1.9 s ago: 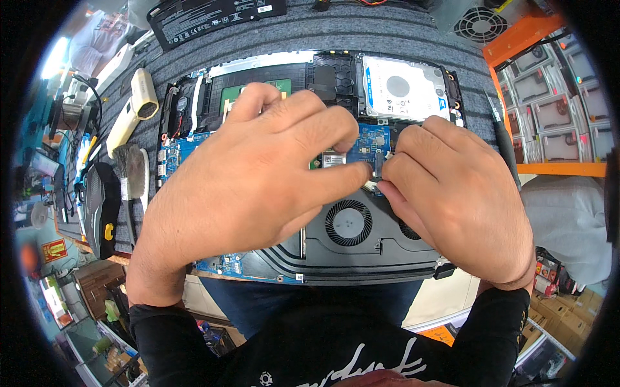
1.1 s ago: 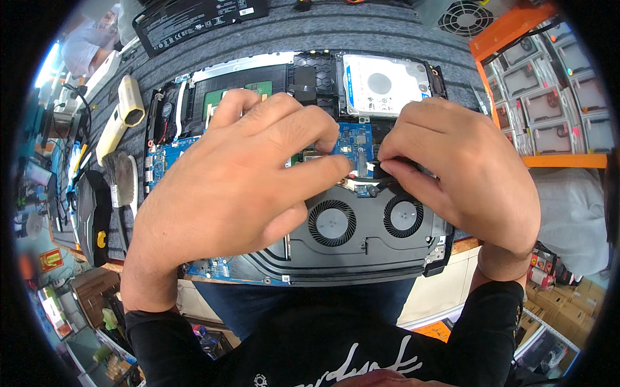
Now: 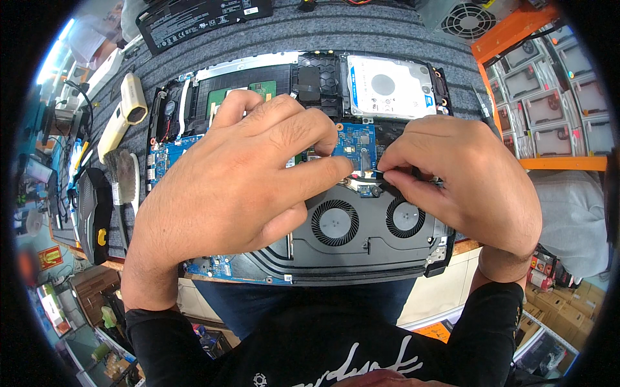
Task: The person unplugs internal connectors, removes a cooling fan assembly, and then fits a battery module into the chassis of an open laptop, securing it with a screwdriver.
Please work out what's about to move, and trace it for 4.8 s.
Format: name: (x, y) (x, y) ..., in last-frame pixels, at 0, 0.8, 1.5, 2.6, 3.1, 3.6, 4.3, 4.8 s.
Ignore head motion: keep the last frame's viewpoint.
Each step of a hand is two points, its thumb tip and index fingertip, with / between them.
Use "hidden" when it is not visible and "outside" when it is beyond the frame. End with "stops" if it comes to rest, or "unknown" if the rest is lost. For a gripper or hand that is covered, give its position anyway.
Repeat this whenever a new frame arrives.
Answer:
black cable with white connector: (374, 177) (373, 179) (373, 179) (390, 165) (377, 173) (369, 173) (360, 175) (359, 174)
left hand: (286, 197)/(329, 170) (284, 197)/(330, 172) (286, 199)/(330, 172) (349, 190)/(351, 179) (340, 183)/(348, 173) (335, 181)/(350, 166) (313, 220)/(350, 187) (310, 223)/(347, 189)
right hand: (399, 177)/(395, 165) (403, 181)/(397, 166) (401, 178)/(399, 167) (395, 171)/(399, 159) (390, 173)/(389, 158) (380, 176)/(393, 164) (381, 179)/(388, 163) (381, 176)/(384, 159)

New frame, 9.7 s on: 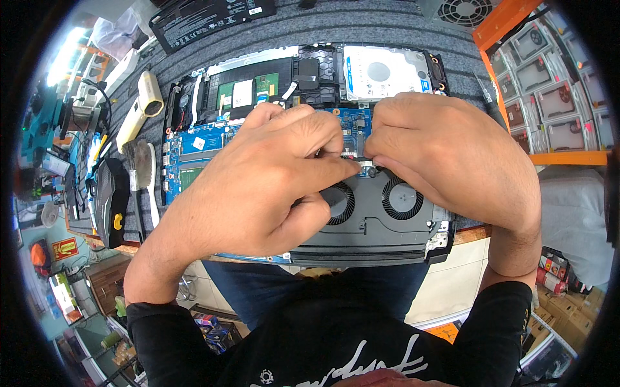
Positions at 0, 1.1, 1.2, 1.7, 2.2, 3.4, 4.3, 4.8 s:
black cable with white connector: (361, 159) (371, 161) stops
left hand: (295, 203)/(339, 169) (170, 147)/(203, 104) (167, 146)/(199, 103) (181, 157)/(207, 113) (197, 162)/(216, 112) (220, 187)/(219, 139) (256, 244)/(252, 185) (259, 248)/(253, 174)
right hand: (388, 157)/(385, 148) (417, 207)/(379, 170) (413, 201)/(381, 169) (411, 204)/(382, 174) (416, 190)/(383, 166) (404, 180)/(384, 165) (379, 239)/(377, 163) (380, 260)/(380, 164)

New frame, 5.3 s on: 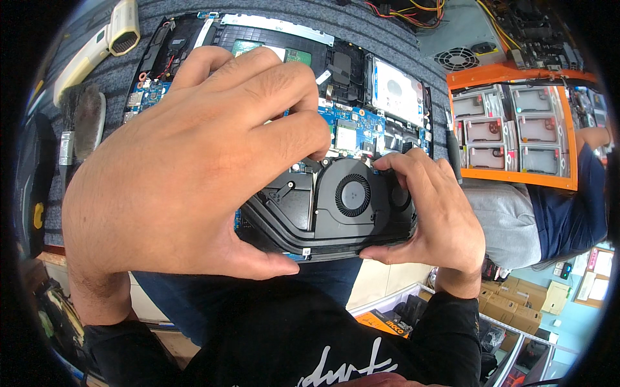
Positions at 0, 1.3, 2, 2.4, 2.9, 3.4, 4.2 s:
black cable with white connector: (378, 159) (383, 160) (370, 160) (365, 161) (373, 165) stops
left hand: (268, 249)/(295, 156) (258, 246)/(293, 151) (259, 241)/(289, 142) (258, 243)/(285, 134) (256, 247)/(269, 129) (261, 249)/(265, 133) (258, 248)/(265, 136)
right hand: (368, 254)/(384, 165) (409, 182)/(400, 160) (400, 174)/(387, 157) (400, 169)/(383, 162) (415, 166)/(405, 162) (416, 168)/(405, 163) (422, 170)/(401, 161)

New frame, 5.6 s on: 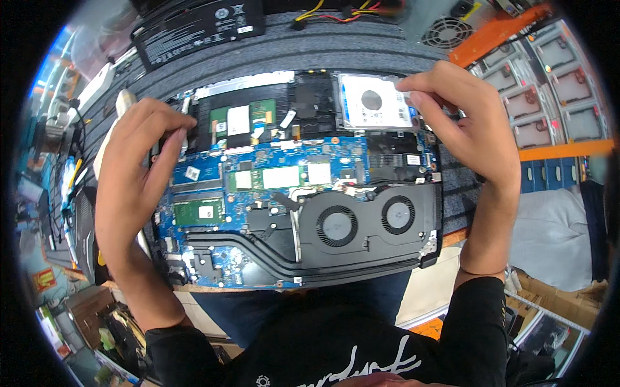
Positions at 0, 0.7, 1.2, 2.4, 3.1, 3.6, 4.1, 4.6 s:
open laptop chassis: (291, 178) (291, 178) (291, 178) (302, 257) (298, 278) (282, 181) (323, 133) (284, 158)
left hand: (177, 137)/(181, 124) (160, 118)/(154, 106) (330, 333)/(339, 306) (293, 354)/(307, 312) (179, 301)/(207, 274) (207, 94)/(204, 93) (273, 53)/(249, 51) (242, 59)/(218, 38)
right hand: (420, 97)/(411, 86) (442, 78)/(430, 67) (336, 82)/(327, 60) (394, 157)/(390, 167) (422, 297)/(407, 299) (322, 292)/(312, 285) (302, 267)/(296, 265) (291, 266)/(318, 274)

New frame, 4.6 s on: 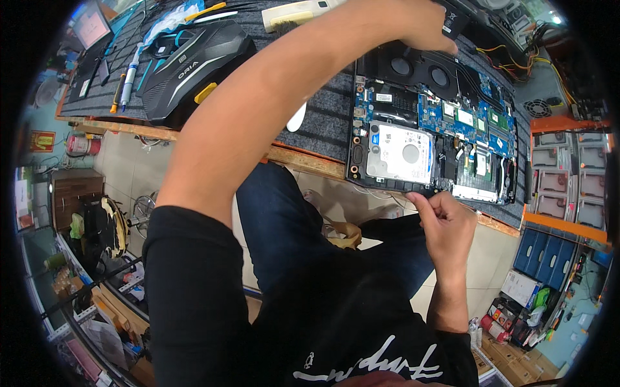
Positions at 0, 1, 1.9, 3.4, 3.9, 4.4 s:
open laptop chassis: (442, 121) (439, 107) stops
left hand: (452, 50)/(426, 20) (327, 198)/(327, 195) (329, 202)/(331, 196) (330, 199)/(332, 189) (317, 185)/(304, 174) outside
right hand: (411, 198)/(425, 213) (376, 155)/(365, 120) (371, 161)/(373, 116) (400, 136)/(374, 116) (529, 189)/(518, 202) (526, 191)/(512, 202)

